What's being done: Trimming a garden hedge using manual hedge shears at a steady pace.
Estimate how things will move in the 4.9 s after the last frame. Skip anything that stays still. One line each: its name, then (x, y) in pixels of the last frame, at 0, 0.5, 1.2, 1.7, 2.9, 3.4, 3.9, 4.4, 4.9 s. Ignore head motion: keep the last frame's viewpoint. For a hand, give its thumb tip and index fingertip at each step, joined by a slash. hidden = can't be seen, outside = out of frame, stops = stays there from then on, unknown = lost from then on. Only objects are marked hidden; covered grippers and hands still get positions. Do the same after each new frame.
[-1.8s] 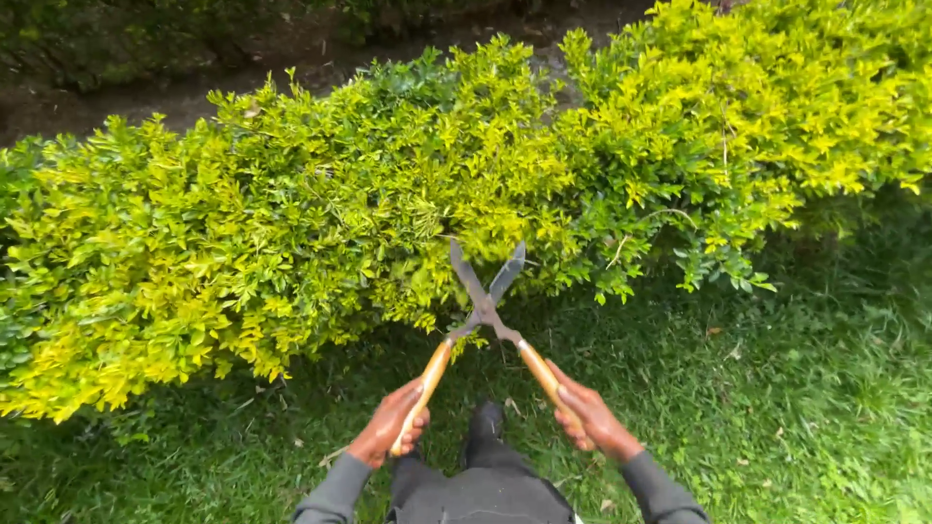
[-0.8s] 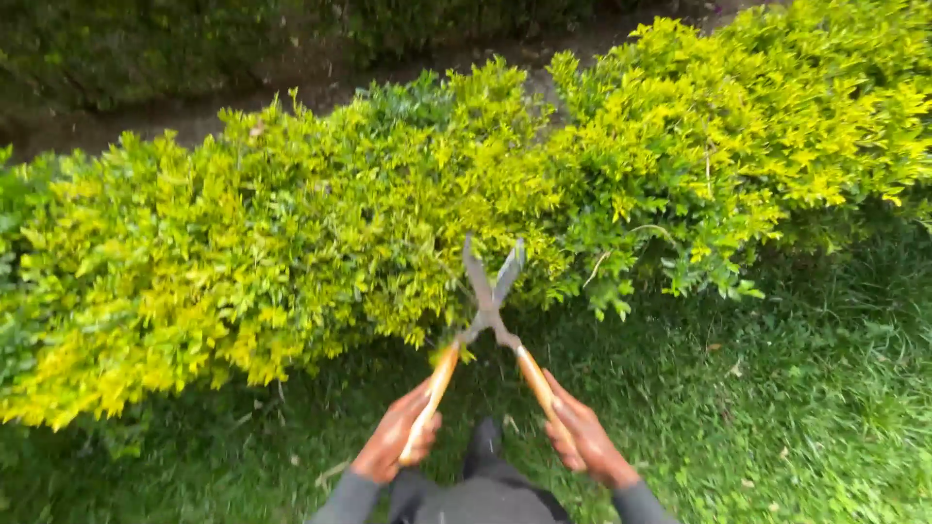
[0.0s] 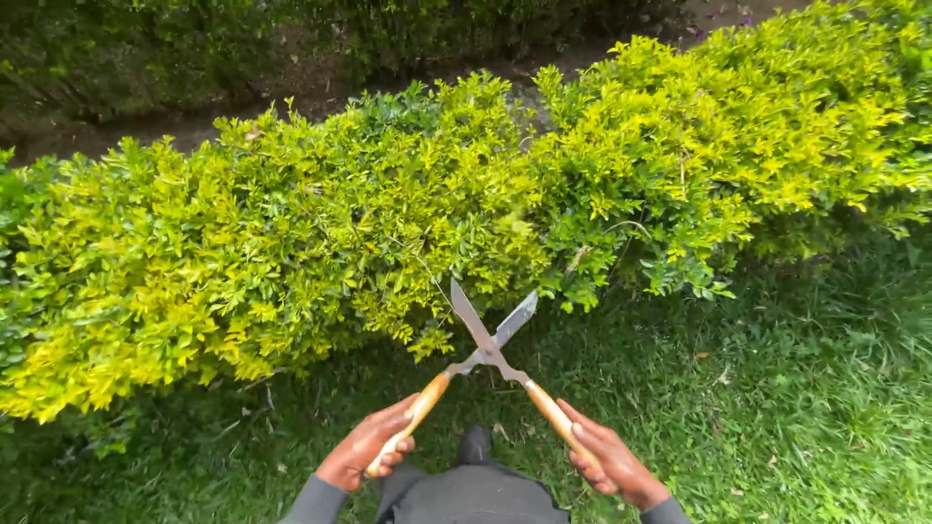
hedge shears with wooden handles: (488, 351) (519, 299) (434, 298) (419, 266) (400, 240) (389, 217) (396, 237) (412, 231) (397, 238)
left hand: (410, 411)/(416, 396) (480, 385)/(476, 360) (375, 380)/(385, 360) (367, 355)/(376, 331) (330, 313)/(346, 296) (338, 304)/(345, 282) (355, 314)/(358, 300) (382, 318)/(380, 303) (381, 319)/(374, 307)
right hand: (574, 427)/(560, 402) (553, 397)/(552, 369) (504, 371)/(499, 348) (485, 348)/(478, 325) (481, 311)/(476, 295) (453, 300)/(451, 280) (468, 295)/(462, 281) (489, 291)/(481, 279) (476, 292)/(463, 281)

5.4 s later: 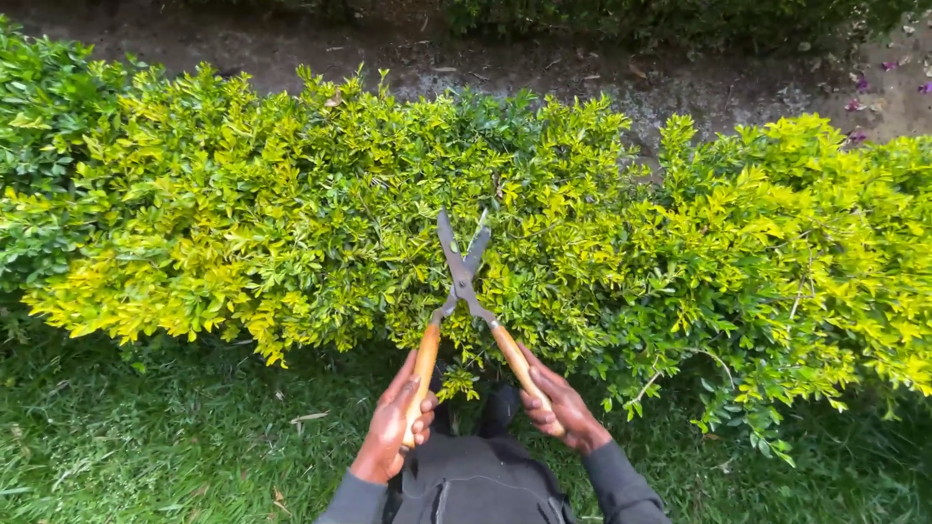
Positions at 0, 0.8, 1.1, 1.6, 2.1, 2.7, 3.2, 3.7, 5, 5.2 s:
hedge shears with wooden handles: (463, 284) (459, 272) (465, 285) (501, 284) (487, 300) (537, 340) (537, 318) (532, 323) (539, 310) (559, 311)
left hand: (416, 381)/(413, 352) (439, 362)/(429, 331) (409, 374)/(414, 346) (431, 363)/(437, 333) (410, 381)/(421, 349) (440, 406)/(453, 374) (473, 397)/(481, 362) (487, 408)/(484, 376) (518, 399)/(500, 368) (483, 404)/(486, 370)
right hand: (533, 373)/(520, 345) (505, 362)/(501, 334) (530, 376)/(518, 349) (559, 382)/(551, 349) (547, 400)/(541, 365) (599, 454)/(593, 417) (572, 426)/(567, 394) (551, 426)/(553, 396) (555, 412)/(551, 381) (597, 431)/(593, 396)

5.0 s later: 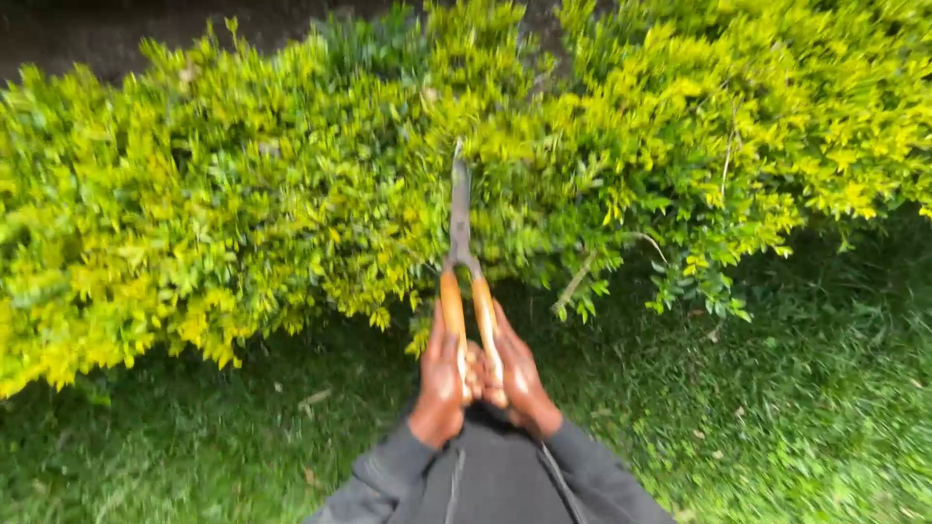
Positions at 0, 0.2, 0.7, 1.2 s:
hedge shears with wooden handles: (460, 236) (479, 231) stops
left hand: (456, 330)/(438, 305) (420, 345)/(422, 311) (424, 326)/(422, 293) (418, 326)/(422, 294)
right hand: (497, 333)/(493, 304) (541, 340)/(536, 307) (527, 326)/(519, 297) (543, 324)/(533, 294)

